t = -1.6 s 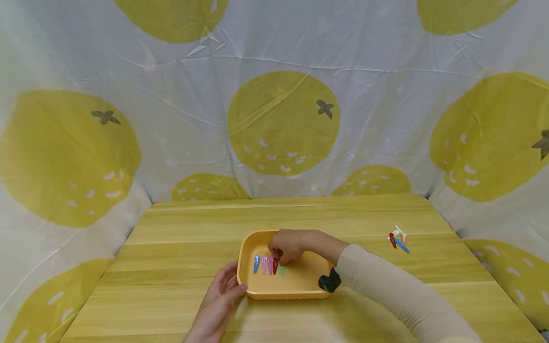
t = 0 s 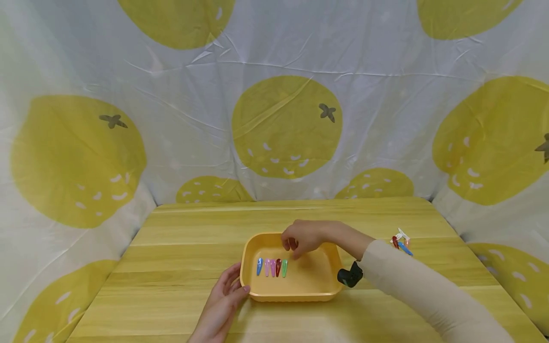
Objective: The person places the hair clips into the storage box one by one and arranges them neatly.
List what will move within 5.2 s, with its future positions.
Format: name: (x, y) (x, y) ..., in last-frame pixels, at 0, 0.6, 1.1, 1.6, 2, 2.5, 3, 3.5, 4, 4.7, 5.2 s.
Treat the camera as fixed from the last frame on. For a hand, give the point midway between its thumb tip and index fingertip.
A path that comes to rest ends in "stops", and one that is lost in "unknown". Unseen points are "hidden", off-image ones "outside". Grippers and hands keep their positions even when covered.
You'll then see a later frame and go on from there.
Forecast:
right hand: (286, 255) (300, 250) (312, 246) (323, 243) (332, 241) (350, 237) (376, 236) (398, 243) (398, 247) (396, 244) (400, 240)

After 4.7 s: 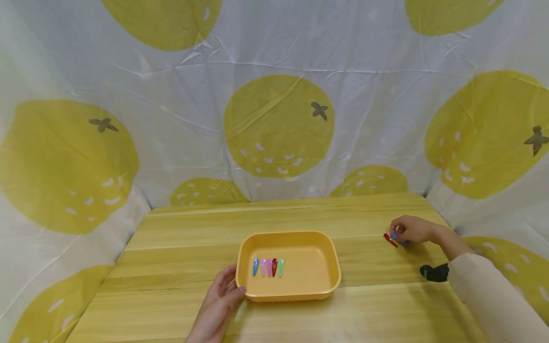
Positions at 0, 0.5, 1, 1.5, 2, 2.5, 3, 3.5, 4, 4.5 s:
blue hair clip: (399, 239) (401, 239) (393, 237) (379, 236) (364, 236) (349, 238) (327, 249) (311, 256) (296, 261) (289, 265)
right hand: (390, 240) (394, 236) (388, 233) (375, 232) (361, 232) (344, 235) (322, 246) (305, 251) (290, 257) (282, 260)

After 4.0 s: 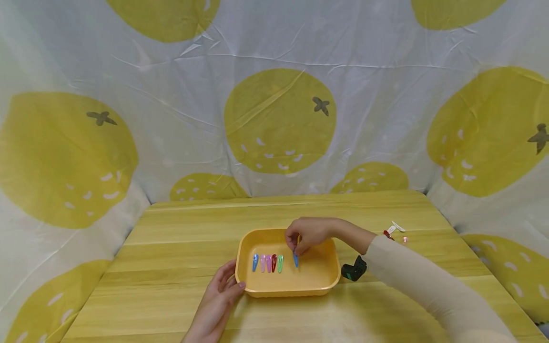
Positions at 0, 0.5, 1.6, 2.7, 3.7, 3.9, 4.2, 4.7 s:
blue hair clip: (296, 258) (289, 262) stops
right hand: (290, 254) (282, 256) (281, 261) (280, 261) (284, 254) (288, 251) (294, 248) (311, 238)

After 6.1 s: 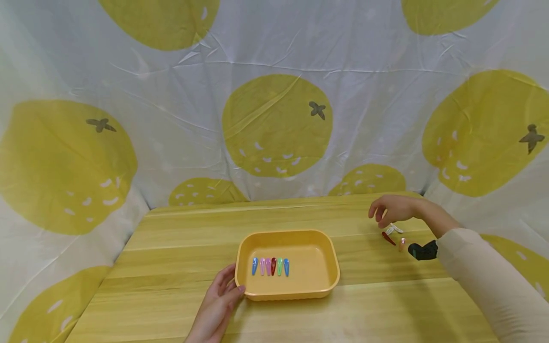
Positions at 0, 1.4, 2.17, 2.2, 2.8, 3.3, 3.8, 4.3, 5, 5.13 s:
orange hair clip: (401, 244) (402, 243) (391, 233) (390, 233) (375, 226) (359, 227) (356, 227) (346, 228) (325, 234) (321, 236)
right hand: (370, 224) (400, 244) (392, 232) (391, 231) (374, 225) (357, 225) (350, 223) (340, 224) (318, 230) (315, 232)

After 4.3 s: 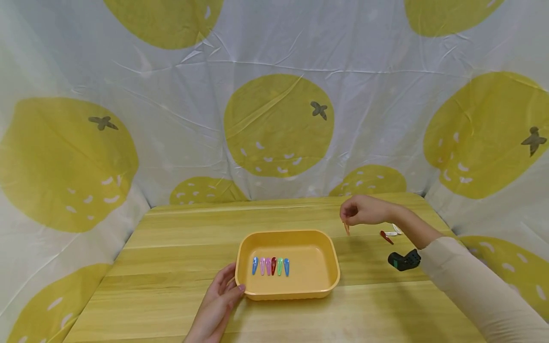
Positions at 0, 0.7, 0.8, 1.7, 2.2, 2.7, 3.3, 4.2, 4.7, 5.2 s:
orange hair clip: (347, 229) (326, 234) (322, 236) (297, 247) (294, 261) (293, 266) stops
right hand: (340, 224) (318, 230) (315, 232) (291, 245) (285, 255) (287, 261) (287, 263) (286, 262) (294, 256) (309, 246)

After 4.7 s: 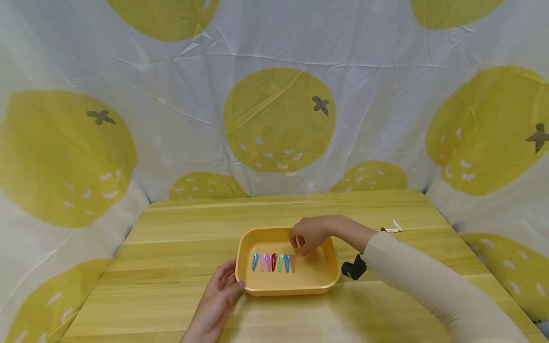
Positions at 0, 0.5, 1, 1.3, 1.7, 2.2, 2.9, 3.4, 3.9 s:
right hand: (294, 253) (309, 243) (332, 233) (341, 229) (351, 226) (364, 222) (378, 231) (380, 235) (375, 235)

